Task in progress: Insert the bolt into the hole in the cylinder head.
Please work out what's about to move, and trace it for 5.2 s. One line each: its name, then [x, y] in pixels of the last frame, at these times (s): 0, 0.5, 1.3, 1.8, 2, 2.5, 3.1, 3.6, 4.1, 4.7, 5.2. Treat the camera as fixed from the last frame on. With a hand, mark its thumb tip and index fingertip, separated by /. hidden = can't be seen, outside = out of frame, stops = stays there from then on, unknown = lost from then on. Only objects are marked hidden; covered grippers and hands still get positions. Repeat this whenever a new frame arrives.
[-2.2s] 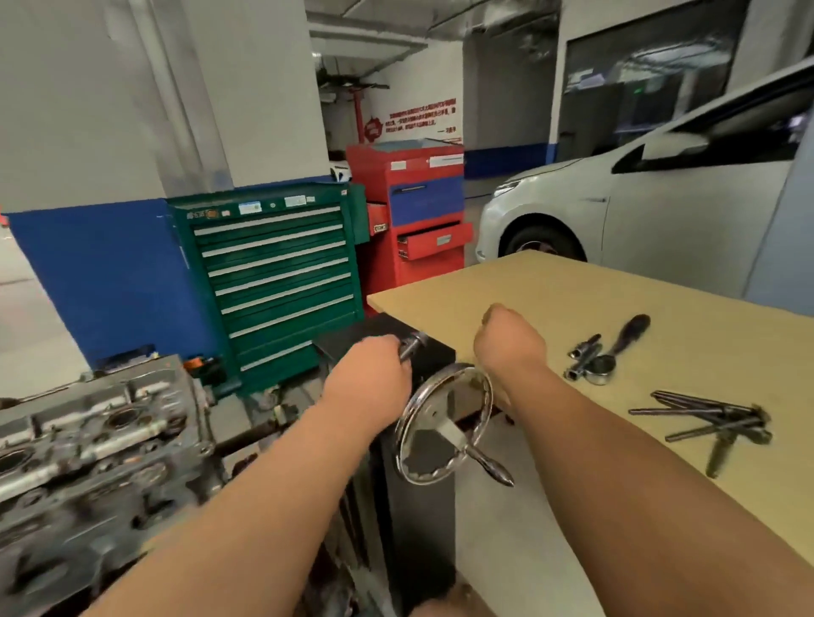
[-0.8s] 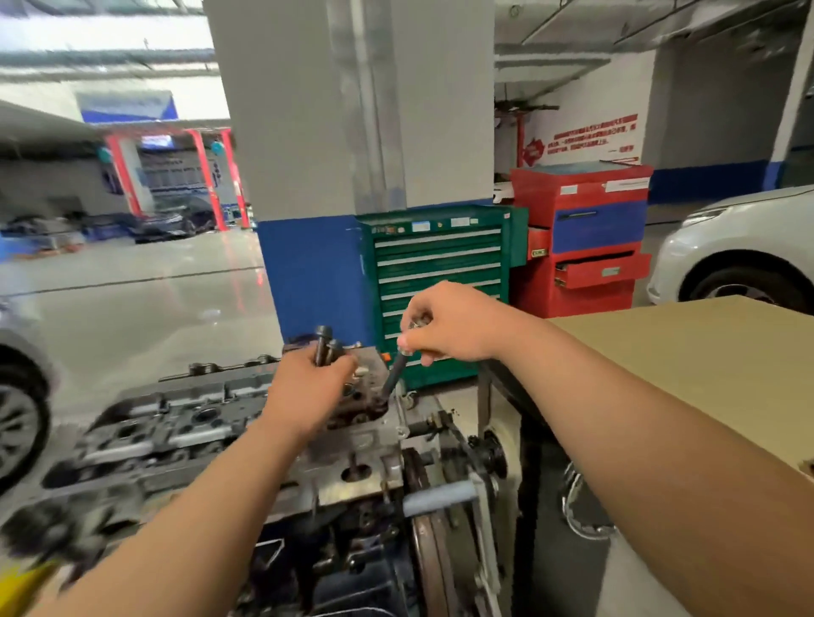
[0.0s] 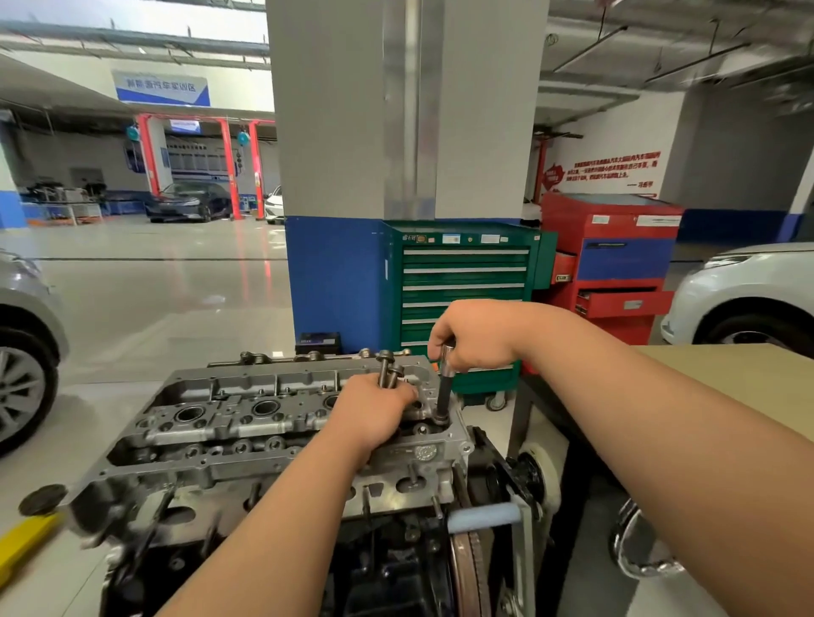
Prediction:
long socket bit with chrome end: [445, 379] [445, 383] [442, 384] [444, 391] [442, 389] [442, 388] [466, 325] [455, 383] [447, 410] [286, 361] hidden
long dark cylinder head bolt: [394, 377] [391, 377] [391, 377] [390, 377] [391, 377] [391, 377] hidden hidden hidden [204, 339] [172, 352]
long dark cylinder head bolt: [384, 369] [381, 369] [382, 370] [381, 370] [381, 370] [381, 369] [435, 386] [387, 374] [339, 366] [174, 356] [143, 364]
left hand: [411, 384]/[408, 397] [410, 386]/[408, 397] [409, 386]/[399, 398] [409, 386]/[397, 398] [407, 389]/[395, 399] [407, 387]/[398, 399] [440, 405]/[429, 415] [393, 391]/[389, 402] [353, 365]/[350, 396] [219, 344]/[204, 362] [152, 366]/[149, 388]
right hand: [447, 363]/[431, 359] [434, 353]/[455, 357] [416, 346]/[456, 354] [430, 364]/[441, 365] [412, 338]/[455, 352] [416, 352]/[458, 358] [484, 274]/[495, 322] [427, 381]/[450, 382] [422, 396]/[450, 391] [193, 324]/[197, 342] [184, 304]/[184, 307]

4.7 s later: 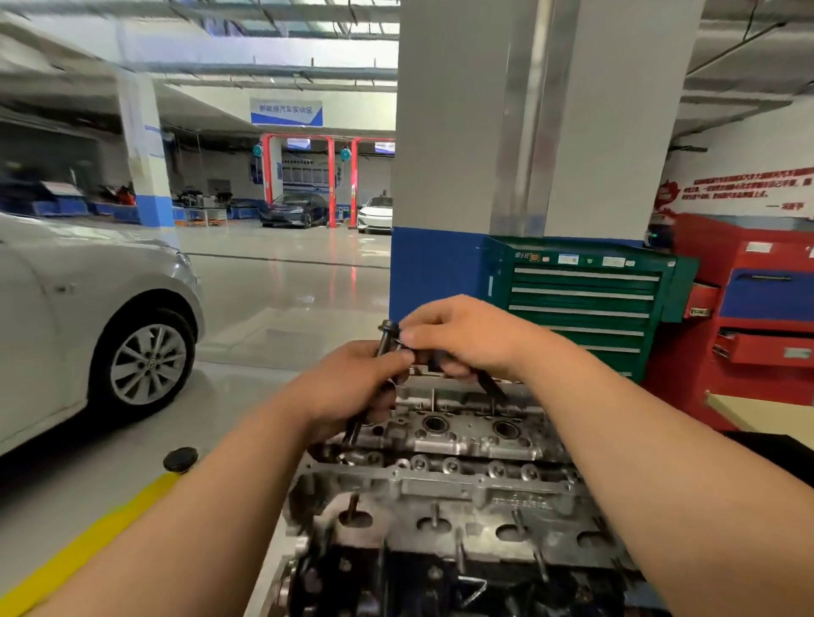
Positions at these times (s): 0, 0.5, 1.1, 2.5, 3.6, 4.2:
long dark cylinder head bolt: [404, 350] [351, 356] [343, 373] [339, 369] [330, 389] [321, 410]
long dark cylinder head bolt: [376, 363] [319, 362] [319, 368] [320, 368] [309, 381] [283, 402]
left hand: [414, 356]/[404, 373] [324, 365]/[323, 386] [314, 372]/[318, 382] [317, 385]/[313, 370] [308, 390]/[311, 396] [299, 400]/[303, 417]
right hand: [398, 334]/[400, 353] [365, 311]/[365, 313] [333, 353]/[331, 348] [335, 344]/[334, 340] [338, 368]/[351, 373] [322, 372]/[325, 376]

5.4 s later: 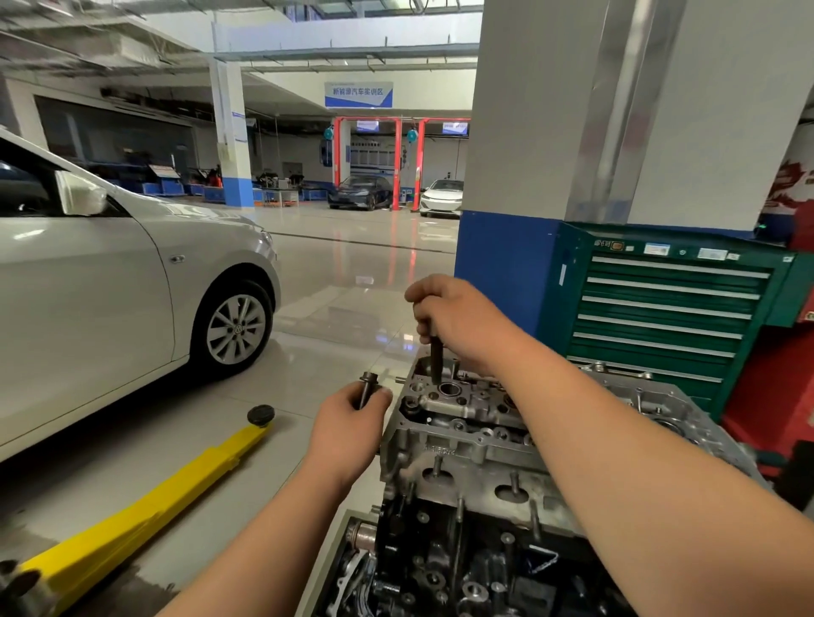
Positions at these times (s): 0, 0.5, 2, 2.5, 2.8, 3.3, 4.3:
long socket bit with chrome end: [436, 355] [417, 378] [414, 344] [411, 356] [412, 356] [414, 367] [424, 383]
long dark cylinder head bolt: [366, 391] [380, 375] [391, 359] [388, 356] [390, 359] [391, 368] [366, 441]
left hand: [383, 386]/[379, 408] [398, 377]/[404, 383] [420, 375]/[413, 376] [419, 373]/[409, 375] [423, 377]/[417, 377] [416, 375]/[414, 380] [383, 424]/[408, 463]
right hand: [421, 310]/[403, 303] [403, 333]/[390, 330] [410, 352]/[420, 349] [402, 344]/[431, 346] [403, 348]/[412, 341] [396, 340]/[416, 342] [404, 356]/[430, 364]

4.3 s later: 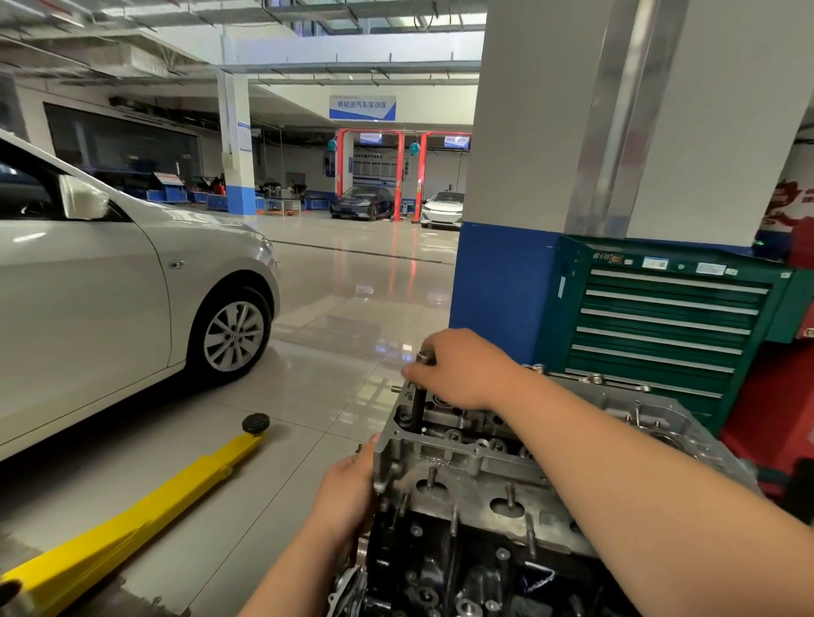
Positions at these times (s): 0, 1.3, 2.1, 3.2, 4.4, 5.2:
long socket bit with chrome end: [420, 392] [409, 390] [409, 388] [409, 392] hidden [399, 355]
long dark cylinder head bolt: [360, 450] [360, 450] [360, 450] [361, 450] [501, 316] [577, 347]
left hand: [377, 433]/[402, 473] [374, 431]/[403, 478] [375, 431]/[401, 473] [372, 431]/[400, 471] [505, 323]/[491, 320] [416, 350]/[421, 366]
right hand: [400, 364]/[426, 372] [393, 364]/[412, 363] [403, 359]/[413, 367] [393, 351]/[421, 352] [502, 356]/[496, 363] [567, 333]/[586, 294]

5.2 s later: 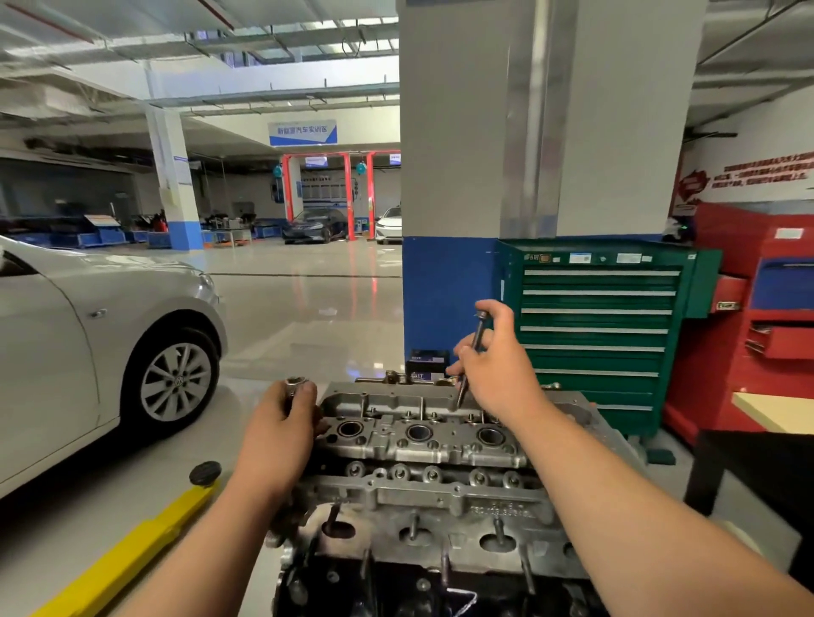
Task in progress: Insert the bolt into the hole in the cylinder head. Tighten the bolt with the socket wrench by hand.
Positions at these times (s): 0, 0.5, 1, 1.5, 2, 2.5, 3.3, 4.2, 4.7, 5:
long socket bit with chrome end: [295, 389] [293, 391] [292, 392] [291, 392] [291, 394] [291, 393] [294, 417] [293, 393] [440, 346] [438, 348]
long dark cylinder head bolt: [472, 356] [448, 368] [444, 374] [444, 367] [453, 377] [448, 379] hidden hidden hidden hidden
left hand: [308, 383]/[316, 399] [316, 388]/[312, 412] [313, 387]/[308, 412] [313, 388]/[305, 415] [313, 388]/[306, 418] [311, 389]/[304, 418] [435, 416]/[428, 411] [314, 385]/[290, 397] [449, 343]/[454, 343] [441, 347]/[452, 347]
right hand: [462, 344]/[472, 303] [436, 374]/[433, 350] [433, 378]/[430, 353] [438, 365]/[434, 347] [448, 367]/[445, 351] [442, 372]/[440, 354] [443, 407]/[437, 399] [442, 396]/[455, 405] [449, 372]/[439, 379] [445, 383]/[442, 390]

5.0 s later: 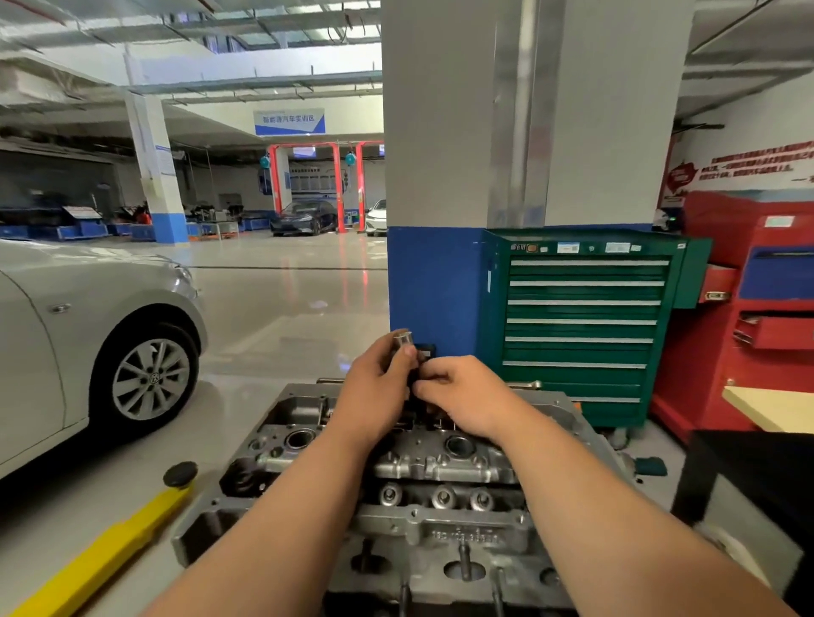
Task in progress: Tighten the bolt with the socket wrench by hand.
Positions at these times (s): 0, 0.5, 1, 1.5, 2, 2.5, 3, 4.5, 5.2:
long socket bit with chrome end: [406, 346] [418, 357] [422, 354] [422, 353] [420, 354] [421, 356] [422, 355] [428, 363] [428, 353]
left hand: [407, 345]/[420, 345] [434, 368]/[419, 378] [433, 357]/[426, 373] [431, 353]/[425, 365] [429, 353]/[433, 357] [430, 357]/[419, 334] [424, 361]/[423, 347] [419, 351]/[421, 343] [438, 349]/[412, 353]

